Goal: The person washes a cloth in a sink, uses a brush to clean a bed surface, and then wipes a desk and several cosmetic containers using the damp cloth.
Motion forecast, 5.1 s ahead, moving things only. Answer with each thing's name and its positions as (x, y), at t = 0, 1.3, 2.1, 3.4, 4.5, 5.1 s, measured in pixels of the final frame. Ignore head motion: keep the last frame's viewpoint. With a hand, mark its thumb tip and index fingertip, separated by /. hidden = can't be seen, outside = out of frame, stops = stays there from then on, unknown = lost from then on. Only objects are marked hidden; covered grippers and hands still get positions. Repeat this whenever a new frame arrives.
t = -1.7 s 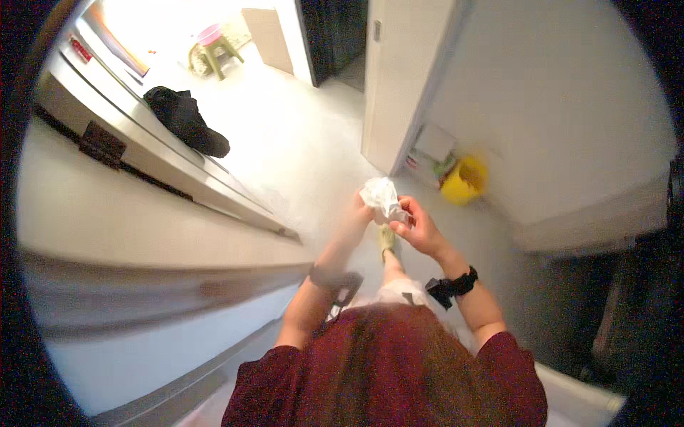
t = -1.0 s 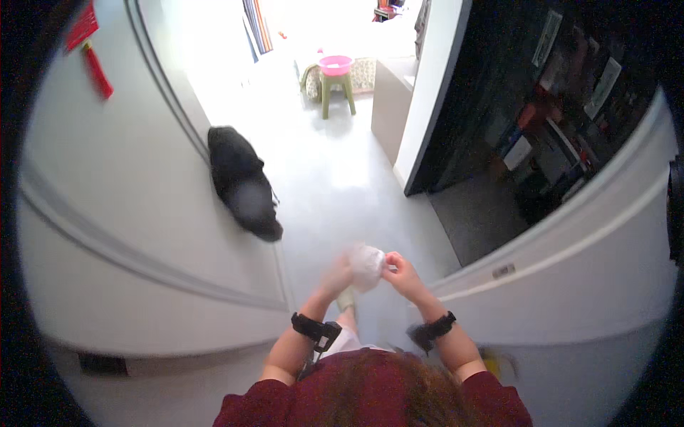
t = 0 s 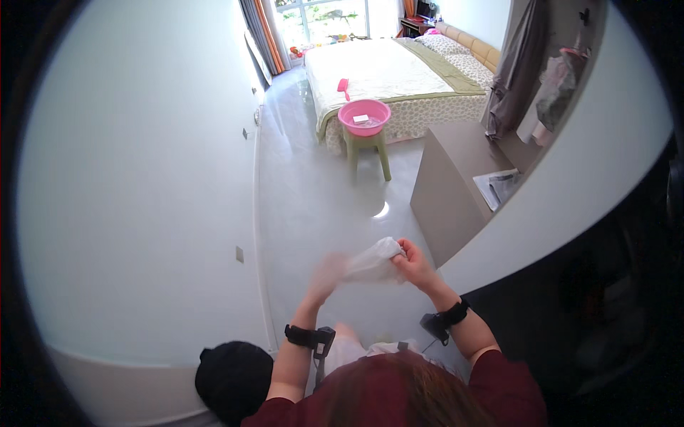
crumpled white tissue: (372, 263) (332, 97) (339, 92) (336, 135) (266, 167) (280, 160)
pink plastic basin: (364, 116) (364, 116) (364, 116) (365, 134) (288, 154) (286, 145)
green plastic stool: (367, 149) (367, 149) hidden hidden (301, 130) (310, 126)
left hand: (340, 262)/(344, 258) (327, 104)/(329, 106) (336, 87)/(339, 90) (339, 129)/(335, 134) (265, 161)/(265, 165) (274, 153)/(273, 159)
right hand: (392, 257)/(389, 250) (369, 78)/(370, 78) (354, 91)/(359, 90) (388, 134)/(385, 142) (306, 145)/(304, 152) (335, 127)/(335, 137)

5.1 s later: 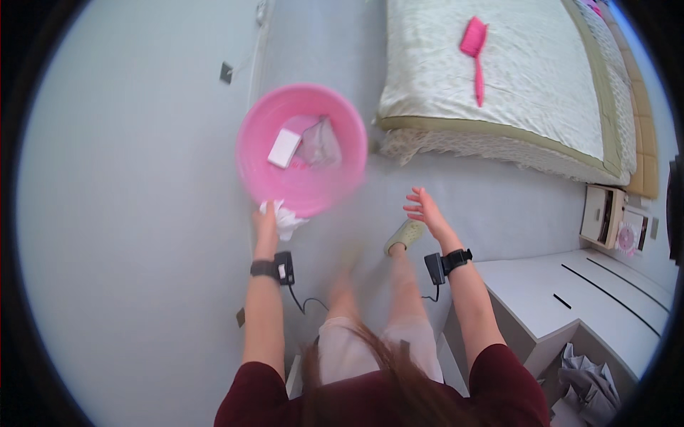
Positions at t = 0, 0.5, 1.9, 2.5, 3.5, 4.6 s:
crumpled white tissue: (284, 219) (406, 173) hidden hidden hidden hidden
pink plastic basin: (302, 151) (314, 130) stops
pink bed brush: (476, 53) (476, 53) (576, 106) (623, 153) (630, 183) (660, 138)
left hand: (270, 201)/(269, 203) (403, 157)/(397, 154) (544, 136)/(545, 129) (585, 156)/(581, 150) (600, 176)/(598, 173) (640, 155)/(640, 151)
right hand: (423, 190)/(412, 190) (498, 135)/(495, 135) (562, 139)/(566, 131) (602, 166)/(607, 163) (615, 196)/(615, 196) (655, 142)/(654, 140)

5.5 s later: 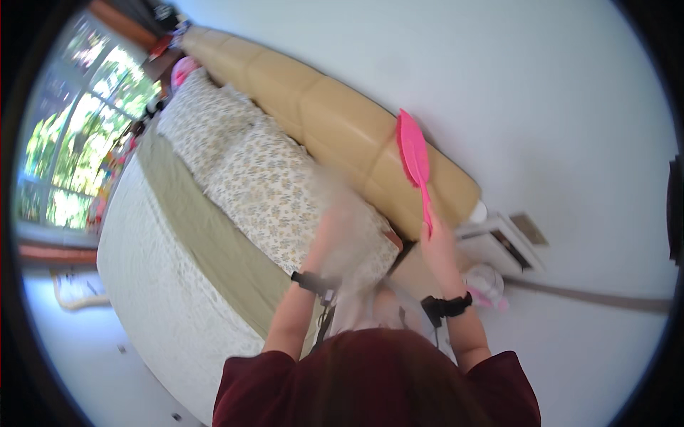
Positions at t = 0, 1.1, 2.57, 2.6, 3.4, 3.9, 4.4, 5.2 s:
crumpled white tissue: hidden (262, 178) (315, 411) (318, 412) (279, 420) (253, 416) outside outside
pink bed brush: (417, 163) (249, 63) (315, 351) (311, 358) (258, 402) (209, 337) (198, 384) (189, 406)
left hand: (353, 220)/(351, 209) (268, 178)/(262, 172) (312, 408)/(306, 409) (314, 411)/(309, 412) (273, 419)/(270, 418) (248, 414)/(245, 412) outside outside
right hand: (427, 225)/(430, 202) (268, 76)/(265, 69) (326, 337)/(318, 333) (327, 344)/(319, 340) (276, 390)/(268, 388) (230, 352)/(228, 345) (219, 393)/(213, 386) (208, 415)/(208, 410)

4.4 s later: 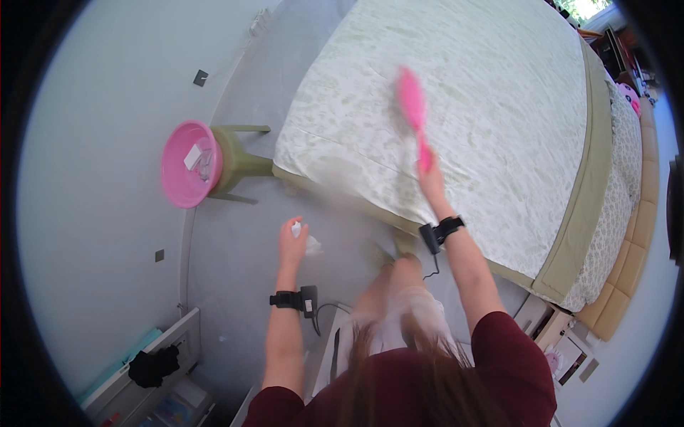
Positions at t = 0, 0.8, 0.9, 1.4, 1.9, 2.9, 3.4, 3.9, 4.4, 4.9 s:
crumpled white tissue: (306, 239) (201, 215) (193, 221) (192, 209) (171, 199) (136, 139) (111, 146) (118, 125) (136, 116) (134, 124)
pink plastic basin: (190, 163) (190, 163) (190, 163) (203, 162) (177, 149) (155, 77) (120, 71) (134, 60) (154, 53) (143, 60)
green plastic stool: (234, 162) (234, 162) (234, 162) (234, 162) (234, 162) (234, 162) (218, 112) (216, 104) (209, 87) (191, 77)
pink bed brush: (415, 114) (293, 93) (283, 94) (241, 110) (231, 82) (244, 22) (209, 67) (190, 82) (195, 29) (176, 25)
left hand: (304, 227)/(298, 220) (197, 203)/(194, 201) (189, 214)/(187, 214) (192, 202)/(192, 204) (169, 188)/(173, 188) (131, 123)/(135, 124) (100, 129)/(107, 126) (111, 112)/(118, 112) (129, 102)/(135, 101) (125, 113)/(128, 113)
right hand: (419, 163)/(428, 149) (302, 140)/(313, 137) (288, 144)/(297, 146) (237, 150)/(246, 151) (231, 119)/(241, 118) (224, 81)/(235, 78) (186, 114)/(196, 110) (183, 98)/(189, 98) (185, 80)/(192, 80) (175, 71)/(183, 71)

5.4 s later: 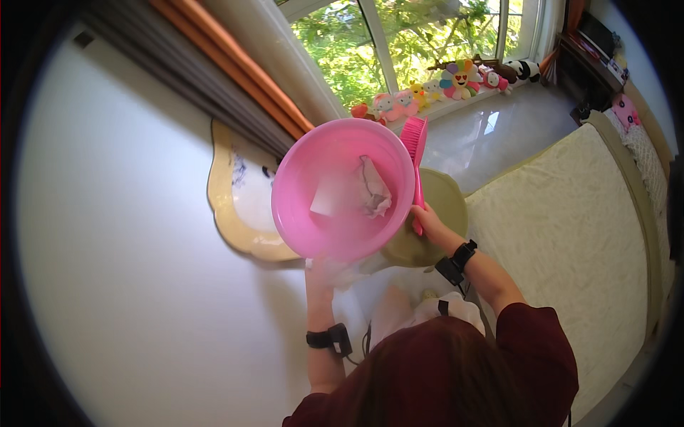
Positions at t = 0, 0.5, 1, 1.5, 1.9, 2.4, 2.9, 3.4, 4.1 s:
crumpled white tissue: (336, 273) (372, 108) (435, 78) (461, 81) (469, 107) (486, 91) (510, 106) (490, 83) (485, 65)
pink plastic basin: (343, 191) (399, 83) (456, 84) (492, 110) (499, 146) (501, 121) (493, 114) stops
green plastic stool: (430, 218) (474, 134) (507, 156) (528, 172) (516, 165) (501, 157) (488, 150) stops
pink bed brush: (415, 153) (469, 72) (519, 109) (535, 120) (576, 172) (550, 158) (538, 235) (532, 154) (539, 84)
left hand: (325, 251)/(328, 250) (370, 92)/(371, 97) (436, 70)/(436, 75) (468, 82)/(469, 87) (475, 110)/(474, 114) (493, 91)/(497, 87) (512, 109)/(519, 108) (495, 82)/(498, 82) (489, 65)/(492, 66)
right hand: (411, 205)/(411, 208) (461, 98)/(462, 105) (499, 123)/(501, 129) (513, 138)/(515, 143) (550, 178)/(565, 179) (519, 159)/(533, 167) (507, 214)/(511, 226) (512, 152)/(522, 162) (512, 82)/(518, 90)

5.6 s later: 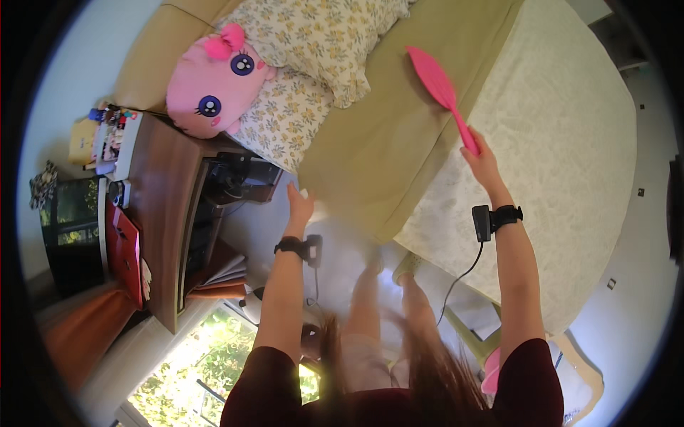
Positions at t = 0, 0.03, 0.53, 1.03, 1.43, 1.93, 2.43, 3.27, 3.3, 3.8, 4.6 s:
crumpled white tissue: (311, 203) (312, 202) (315, 193) (427, 179) (451, 228) hidden hidden hidden hidden hidden (188, 172)
pink bed brush: (440, 92) (432, 100) (500, 146) (461, 266) (528, 248) (568, 223) (568, 323) (583, 296) (585, 284) (459, 162) outside
left hand: (309, 190)/(297, 182) (305, 187)/(292, 180) (323, 191)/(316, 180) (436, 178)/(436, 169) (455, 233)/(457, 219) (480, 243)/(481, 232) (516, 272)/(522, 260) (491, 275)/(493, 266) (489, 273)/(491, 263) (342, 274)/(337, 262) (185, 159)/(180, 151)
right hand: (464, 154)/(469, 134) (456, 158)/(461, 139) (506, 221)/(516, 204) (471, 321)/(478, 302) (498, 286)/(506, 283) (538, 269)/(545, 262) (549, 332)/(548, 332) (560, 320)/(561, 319) (562, 312)/(563, 310) (478, 232)/(484, 213) outside

